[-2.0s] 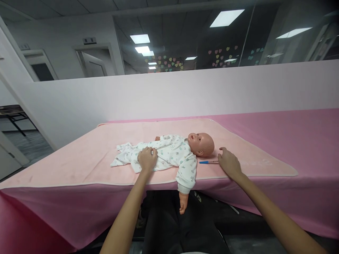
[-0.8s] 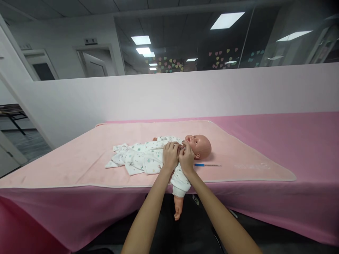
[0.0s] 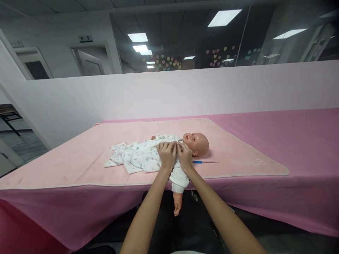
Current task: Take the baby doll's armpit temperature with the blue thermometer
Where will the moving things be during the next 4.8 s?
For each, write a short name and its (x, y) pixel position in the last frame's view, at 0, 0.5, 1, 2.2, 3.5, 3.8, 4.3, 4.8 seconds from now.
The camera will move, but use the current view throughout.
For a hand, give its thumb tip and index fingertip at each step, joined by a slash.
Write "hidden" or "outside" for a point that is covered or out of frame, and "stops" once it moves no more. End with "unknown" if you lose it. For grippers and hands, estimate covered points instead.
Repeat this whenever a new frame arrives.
left hand: (176, 144)/(176, 143) (176, 146)/(176, 145) (166, 149)/(168, 146) (165, 148)/(166, 147) (156, 154)/(158, 153) stops
right hand: (179, 145)/(176, 144) (179, 144)/(177, 147) (179, 147)/(175, 142) (169, 149)/(165, 147) (163, 156)/(157, 150) (160, 156)/(156, 153) (159, 155)/(157, 152) (159, 155)/(158, 152)

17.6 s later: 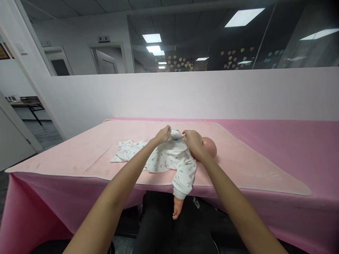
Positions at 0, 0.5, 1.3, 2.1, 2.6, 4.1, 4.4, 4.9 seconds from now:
left hand: (171, 129)/(171, 132) (165, 139)/(172, 135) (171, 139)/(170, 136) (169, 139)/(165, 142) stops
right hand: (185, 135)/(182, 134) (180, 136)/(179, 136) (206, 136)/(203, 137) (214, 136)/(204, 140) (216, 135)/(204, 139) (216, 137)/(209, 138) (212, 138)/(202, 140) (212, 138)/(204, 140)

